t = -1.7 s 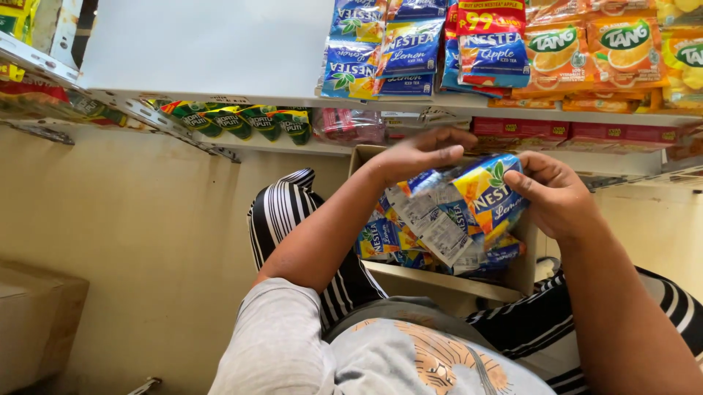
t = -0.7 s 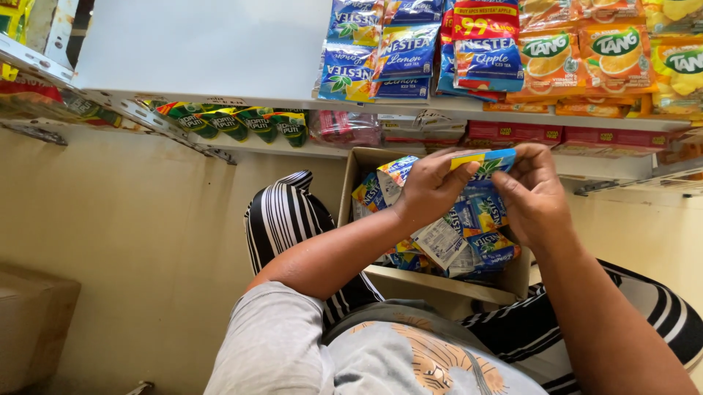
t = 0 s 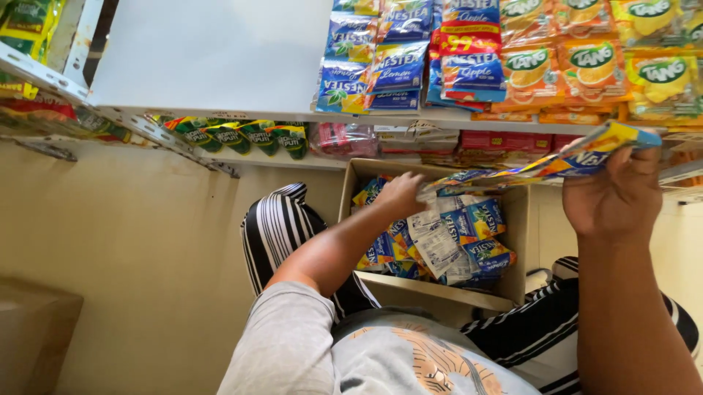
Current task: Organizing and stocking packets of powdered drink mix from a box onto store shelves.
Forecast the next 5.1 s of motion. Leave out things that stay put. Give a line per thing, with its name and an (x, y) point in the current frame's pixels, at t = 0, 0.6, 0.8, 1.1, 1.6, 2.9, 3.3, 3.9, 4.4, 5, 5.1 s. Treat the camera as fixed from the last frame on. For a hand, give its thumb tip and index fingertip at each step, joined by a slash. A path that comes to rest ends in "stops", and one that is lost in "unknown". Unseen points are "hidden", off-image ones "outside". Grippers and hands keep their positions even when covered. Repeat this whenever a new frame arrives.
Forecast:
Nestea lemon sachet strip: (522, 171) (499, 230) (490, 206) (481, 211) (496, 195) (484, 191) (501, 173) (451, 143) (386, 134) (346, 91) (334, 75)
left hand: (429, 211)/(425, 178) (440, 180)/(442, 169) (452, 191)/(459, 180) (449, 195)/(460, 183) (440, 183)/(441, 170) (453, 168)/(469, 165) (484, 200)/(472, 164) (435, 141)/(433, 134) (366, 114)/(355, 92) (334, 59)/(319, 41) (325, 40)/(317, 25)
right hand: (621, 152)/(623, 144) (648, 190)/(629, 195) (546, 190)/(546, 171) (500, 193)/(496, 184) (566, 180)/(562, 167) (512, 188)/(519, 167) (528, 172)/(534, 163) (441, 209)/(445, 177) (415, 199)/(417, 181) (413, 208)/(408, 178) (412, 211)/(408, 180)

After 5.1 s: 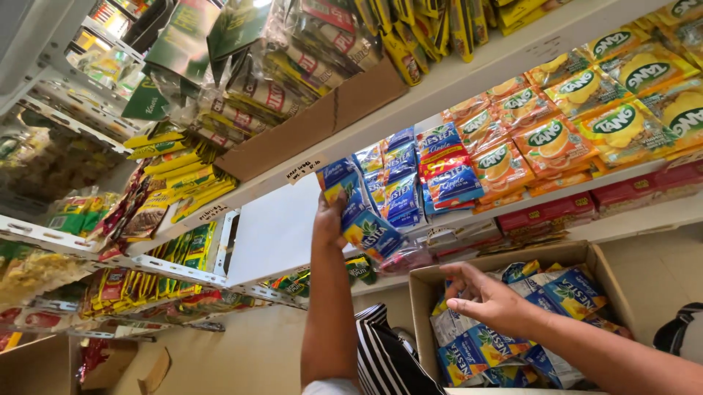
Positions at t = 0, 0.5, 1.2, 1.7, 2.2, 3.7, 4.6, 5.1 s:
Nestea lemon sachet strip: (357, 211) (363, 202) (368, 198) (342, 221) stops
Nestea lemon sachet strip: hidden hidden hidden hidden hidden (460, 325) (487, 325) (539, 300)
left hand: (343, 192)/(337, 184) (353, 166)/(355, 161) (357, 170)/(354, 163) (417, 213)/(410, 175) (388, 218)/(394, 189) (458, 297)/(460, 293) (517, 294)/(516, 284) (507, 316)/(511, 307)
right hand: (451, 303)/(441, 273) (456, 318)/(444, 282) (456, 320)/(440, 282) (458, 333)/(439, 293) (460, 339)/(438, 300) (506, 296)/(497, 261) (502, 285)/(498, 266) (591, 228)/(601, 242)

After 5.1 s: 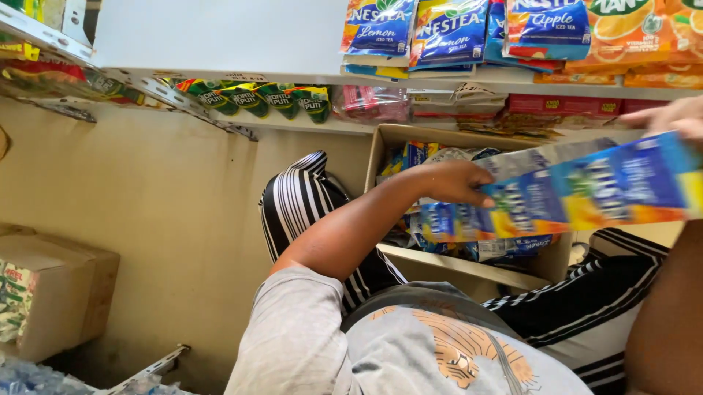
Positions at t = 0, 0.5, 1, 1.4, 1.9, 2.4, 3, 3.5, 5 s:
Nestea lemon sachet strip: (549, 200) (576, 198) (557, 188) (476, 177) (360, 173) (470, 163) (484, 180) (485, 184) (494, 177)
left hand: (494, 206)/(493, 197) (492, 203)/(495, 195) (523, 174)/(534, 170) (476, 133)/(497, 145) (196, 70)/(239, 97) (415, 97)/(433, 97) (501, 136)/(506, 143) (505, 143)/(503, 148) (498, 136)/(511, 137)
right hand: (649, 140)/(642, 157) outside/(702, 154) (666, 121)/(658, 136) (495, 182)/(485, 164) (463, 226)/(452, 205) (538, 178)/(533, 175) (505, 191)/(489, 169) (512, 157)/(528, 141) (551, 162)/(545, 149)

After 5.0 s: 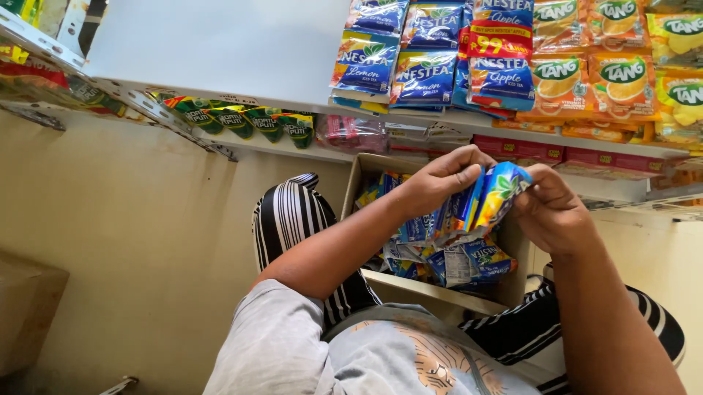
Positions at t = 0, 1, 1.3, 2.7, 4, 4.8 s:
Nestea lemon sachet strip: (478, 206) (477, 224) (469, 216) (478, 212) (491, 205) (455, 54)
left hand: (481, 172)/(490, 173) (484, 202)/(476, 200) (475, 181)/(471, 178) (443, 139)/(479, 172) (485, 179)/(502, 165) outside
right hand: (524, 198)/(520, 186) (526, 186)/(521, 175) (503, 193)/(481, 171) (491, 230)/(480, 211) (548, 217)/(535, 174) (466, 140)/(491, 89)

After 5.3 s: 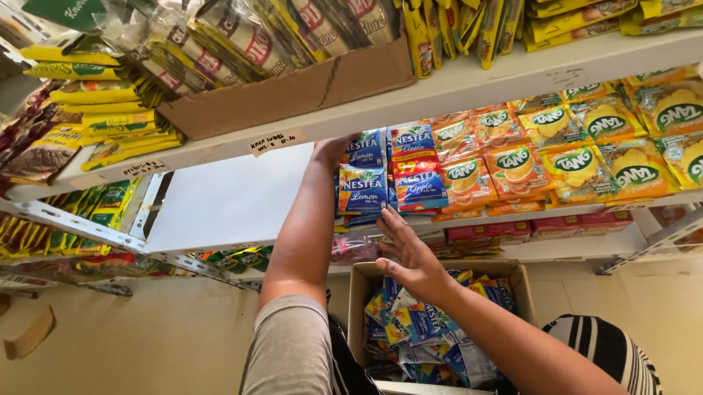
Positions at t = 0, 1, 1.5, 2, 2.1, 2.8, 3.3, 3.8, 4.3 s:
Nestea lemon sachet strip: hidden (438, 313) (438, 313) (453, 305) (457, 307) (448, 311) (470, 296) (498, 286) (488, 289)
left hand: (361, 123)/(359, 115) (394, 217)/(378, 184) (406, 269)/(407, 257) (431, 302)/(431, 295) (427, 313)/(423, 308) (456, 303)/(454, 291) (434, 292)/(438, 291) (435, 299)/(438, 300) (442, 294)/(439, 290)
right hand: (380, 263)/(384, 211) (496, 335)/(474, 326) outside unknown

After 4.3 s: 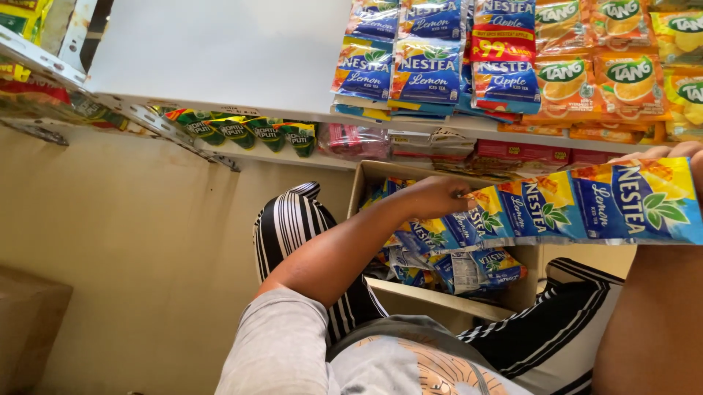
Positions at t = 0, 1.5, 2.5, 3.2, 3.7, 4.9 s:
Nestea lemon sachet strip: (533, 211) (425, 189) (460, 200) (473, 216) (485, 184) (477, 197)
left hand: (475, 207)/(465, 201) (359, 99)/(379, 125) (453, 145)/(451, 159) (486, 196)/(475, 196) (458, 155)/(456, 161) (462, 153)/(476, 160)
right hand: outside/(678, 193) (461, 228)/(462, 207) (489, 208)/(481, 193) (511, 193)/(506, 189) (545, 170)/(548, 183) (517, 173)/(514, 167)

